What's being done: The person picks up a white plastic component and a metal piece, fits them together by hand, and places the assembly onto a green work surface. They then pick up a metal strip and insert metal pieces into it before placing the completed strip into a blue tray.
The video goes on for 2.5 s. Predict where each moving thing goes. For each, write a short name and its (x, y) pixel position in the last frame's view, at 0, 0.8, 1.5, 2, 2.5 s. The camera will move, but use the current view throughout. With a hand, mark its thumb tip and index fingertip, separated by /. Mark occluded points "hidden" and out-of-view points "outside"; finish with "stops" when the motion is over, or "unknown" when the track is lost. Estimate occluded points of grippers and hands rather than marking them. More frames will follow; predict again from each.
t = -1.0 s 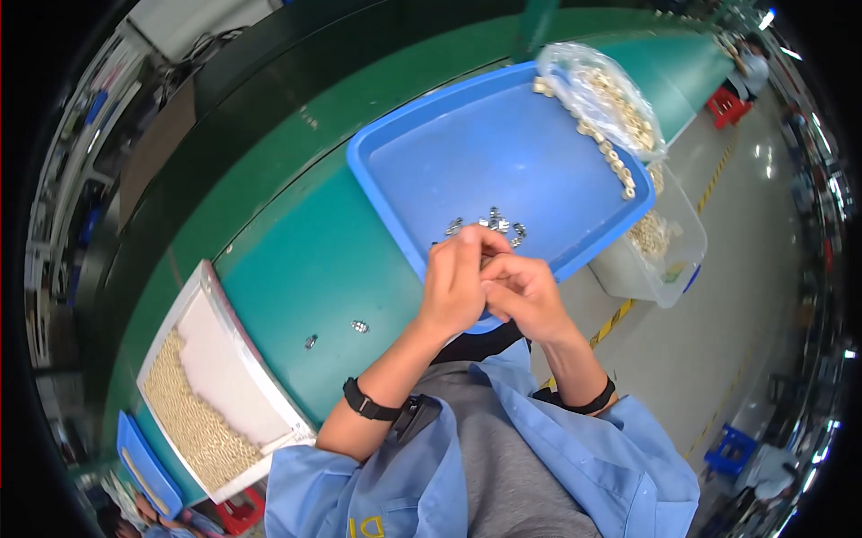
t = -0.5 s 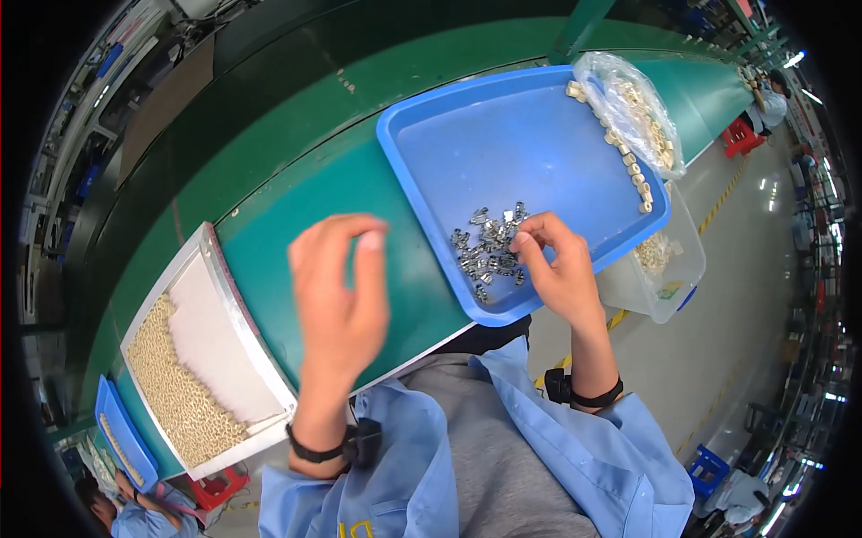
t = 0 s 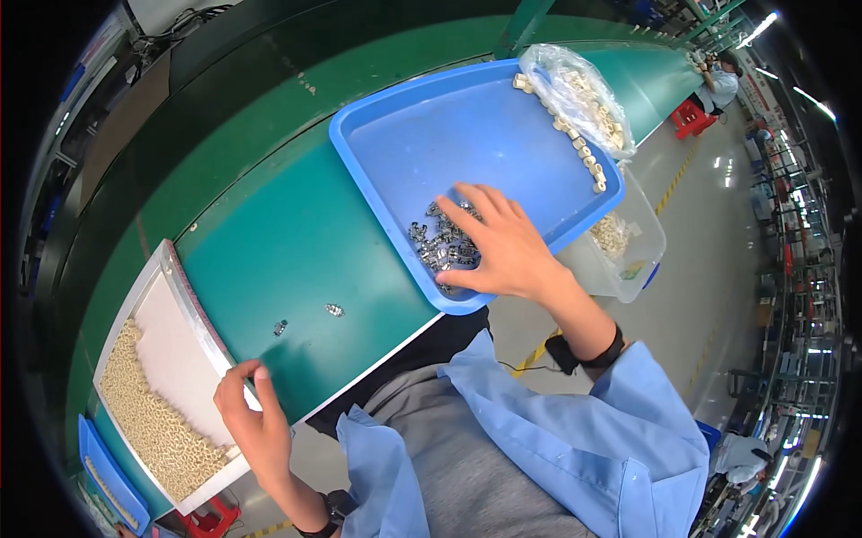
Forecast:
handful of small metal pieces: (448, 243) (464, 216) (404, 233) (326, 286) (334, 292)
left hand: (258, 374)/(254, 370) outside outside outside (198, 449)/(186, 433)
right hand: (447, 263)/(447, 205) (461, 223)/(450, 204) (378, 225)/(391, 226) (310, 285)/(318, 277) (327, 286)/(325, 280)

